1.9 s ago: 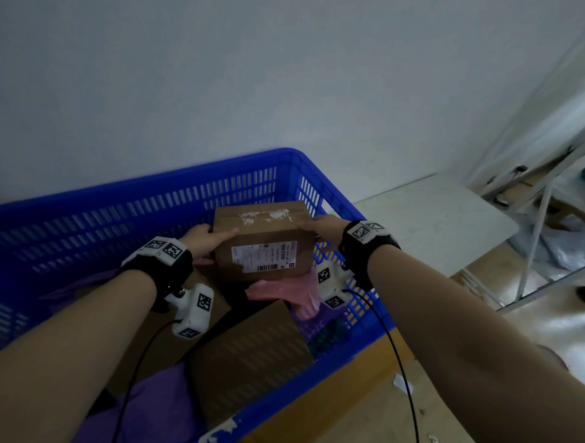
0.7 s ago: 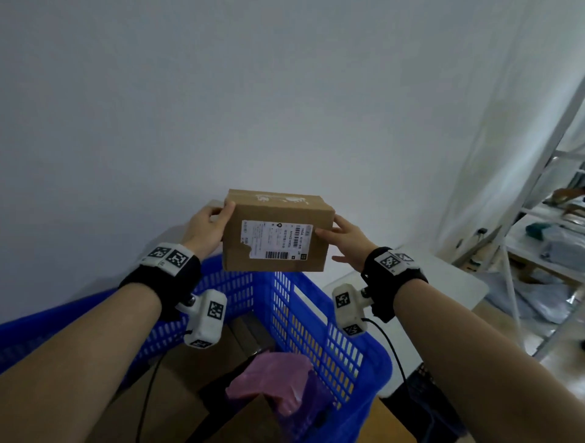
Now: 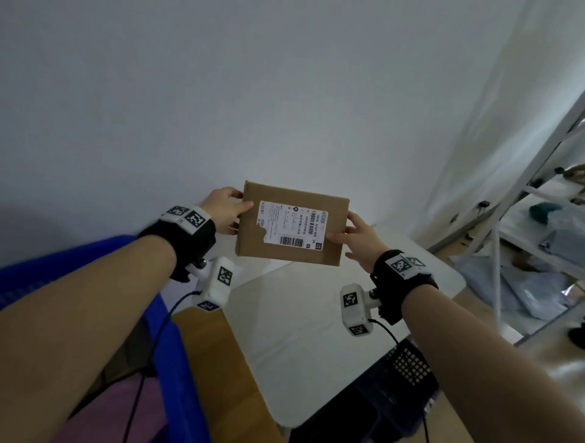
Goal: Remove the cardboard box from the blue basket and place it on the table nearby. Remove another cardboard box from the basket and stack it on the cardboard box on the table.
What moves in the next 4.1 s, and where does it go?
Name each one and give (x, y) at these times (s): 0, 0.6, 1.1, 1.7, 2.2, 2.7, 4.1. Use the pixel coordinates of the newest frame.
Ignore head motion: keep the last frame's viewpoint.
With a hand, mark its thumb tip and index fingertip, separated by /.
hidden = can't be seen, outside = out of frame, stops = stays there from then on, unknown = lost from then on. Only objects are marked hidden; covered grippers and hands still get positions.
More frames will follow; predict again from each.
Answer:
cardboard box with white label and torn sticker marks: (292, 224) (327, 288) (327, 308) (322, 327) stops
left hand: (253, 203)/(246, 197) (289, 293)/(286, 276) (290, 320)/(286, 303) (291, 249)/(285, 243) (159, 189)/(159, 176) outside outside
right hand: (329, 237)/(336, 213) (352, 306)/(354, 288) (350, 322)/(357, 307) (347, 265)/(351, 254) (233, 194)/(243, 183) (2, 255)/(39, 232) outside

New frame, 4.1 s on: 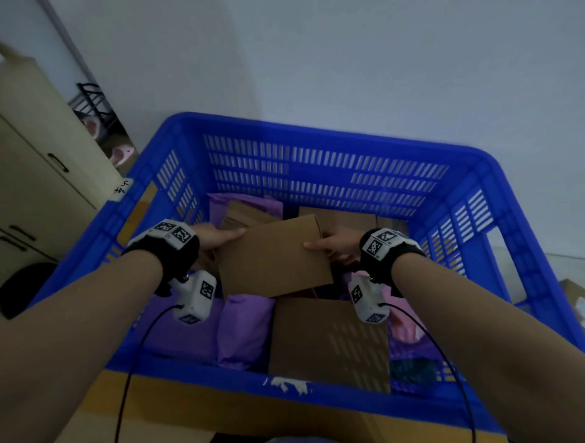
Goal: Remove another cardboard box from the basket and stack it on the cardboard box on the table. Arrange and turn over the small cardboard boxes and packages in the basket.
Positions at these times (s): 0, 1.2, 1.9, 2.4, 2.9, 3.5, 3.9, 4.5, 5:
cardboard box with white and yellow label: (273, 257) (396, 137) (450, 101) outside outside outside outside outside outside
left hand: (248, 231)/(220, 243) (340, 70)/(341, 97) (405, 97)/(407, 75) outside outside outside outside outside (360, 176)/(363, 163)
right hand: (304, 243)/(314, 242) (471, 152)/(491, 136) (537, 151)/(563, 96) outside outside outside outside outside (428, 204)/(437, 200)

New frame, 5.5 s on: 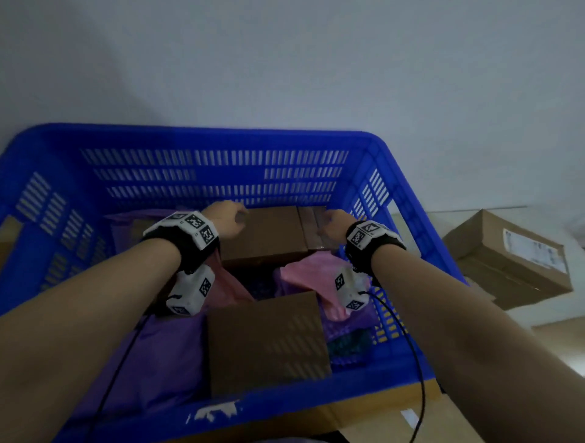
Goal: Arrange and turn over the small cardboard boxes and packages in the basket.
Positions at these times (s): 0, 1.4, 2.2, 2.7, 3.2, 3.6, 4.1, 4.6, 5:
small cardboard box with white label: (314, 227) (318, 218) (320, 178) (287, 152) (259, 135) (247, 135) (269, 130) (285, 178) (293, 185)
left hand: (244, 222)/(246, 211) (266, 248)/(276, 236) (280, 174)/(275, 173) (252, 178)/(265, 117) (260, 179)/(234, 118) (234, 128)/(211, 119) (244, 143)/(244, 143) (259, 161)/(256, 150) (280, 186)/(272, 159)
right hand: (314, 234)/(324, 223) (300, 238)/(334, 213) (332, 168)/(331, 178) (314, 140)/(307, 154) (305, 114)/(287, 143) (282, 154)/(280, 127) (290, 153)/(303, 139) (313, 174)/(307, 148) (313, 185)/(319, 160)

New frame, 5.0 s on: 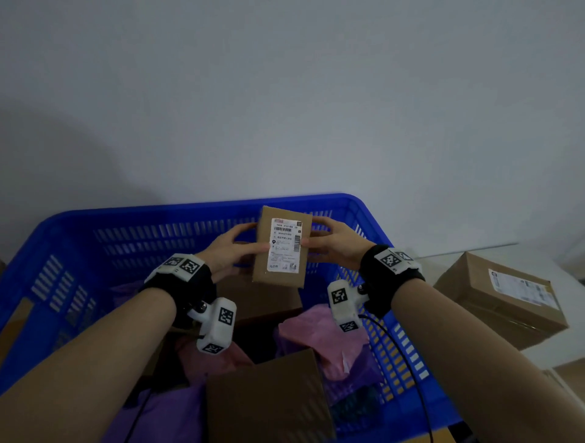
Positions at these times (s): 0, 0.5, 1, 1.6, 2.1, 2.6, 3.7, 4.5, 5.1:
small cardboard box with white label: (282, 247) (315, 266) (326, 265) (318, 275) (313, 276) (317, 282) stops
taped cardboard box with white corner sticker: (261, 300) (261, 300) (261, 300) (261, 300) (261, 300) (260, 293) (254, 287) (249, 245) (242, 245)
left hand: (271, 249)/(263, 225) (301, 265)/(293, 257) (310, 270)/(306, 261) (303, 290)/(310, 285) (263, 280)/(270, 275) (224, 286)/(224, 278) (213, 300)/(221, 300) (216, 263)/(198, 230) (209, 236)/(188, 217)
right hand: (300, 245)/(305, 222) (328, 271)/(330, 248) (328, 269)/(342, 252) (306, 305)/(321, 262) (301, 303)/(322, 267) (293, 278)/(301, 282) (295, 273)/(292, 274) (303, 227)/(297, 227) (306, 207)/(297, 220)

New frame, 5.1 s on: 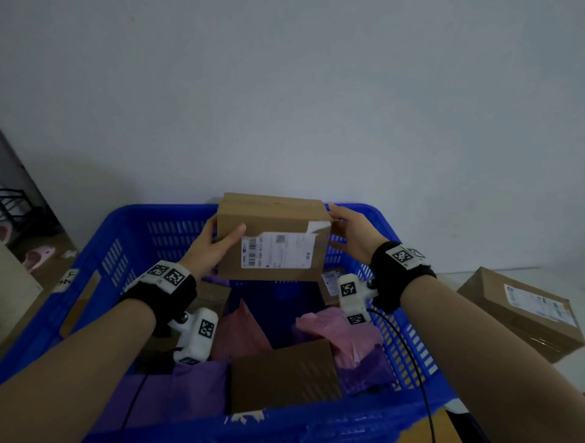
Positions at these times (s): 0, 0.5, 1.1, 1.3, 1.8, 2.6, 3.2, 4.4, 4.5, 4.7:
taped cardboard box with white corner sticker: (272, 237) (274, 266) (287, 279) (288, 281) (289, 283) (289, 284) stops
pink plastic mailer package: (340, 332) (340, 332) (340, 332) (340, 332) (340, 332) (340, 332) (339, 330) (297, 221) (294, 218) (292, 227)
left hand: (249, 224)/(229, 212) (240, 266)/(233, 266) (251, 289)/(247, 283) (253, 293)/(250, 288) (256, 293)/(249, 289) (272, 291)/(271, 283) (309, 330)/(316, 316) (265, 223)/(272, 226) (261, 224)/(267, 226) (261, 235)/(259, 227)
right hand: (329, 208)/(320, 219) (316, 271)/(311, 247) (317, 291)/(309, 273) (320, 295)/(313, 280) (317, 289)/(319, 282) (323, 280)/(322, 282) (349, 315)/(358, 310) (319, 242)/(331, 231) (315, 245)/(324, 231) (317, 249)/(326, 231)

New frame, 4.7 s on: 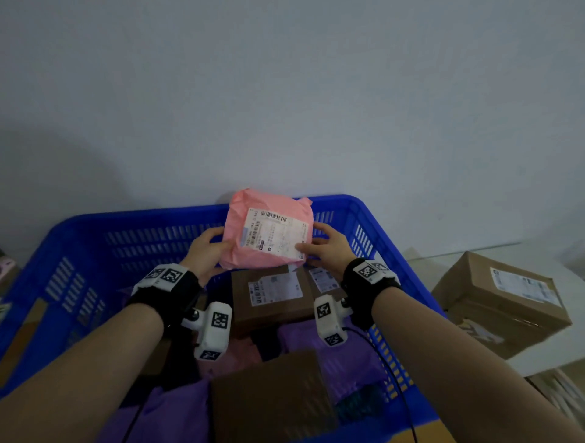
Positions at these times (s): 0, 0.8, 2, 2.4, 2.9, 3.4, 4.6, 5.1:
pink plastic mailer package: (268, 230) (310, 276) stops
cardboard box with torn white label: (271, 399) (271, 399) (271, 399) (272, 404) (263, 351) (260, 284) (237, 252) (238, 275)
left hand: (234, 239)/(232, 230) (279, 306)/(285, 297) (238, 344)/(235, 341) (236, 365)/(231, 369) (231, 305)/(228, 321) (200, 245)/(207, 272) (196, 255)/(192, 247) (203, 281)/(202, 277)
right hand: (298, 250)/(307, 229) (327, 288)/(335, 271) (286, 342)/(299, 338) (295, 362)/(301, 358) (297, 312)/(298, 313) (304, 273)/(303, 234) (284, 250)/(280, 236) (279, 276)/(274, 265)

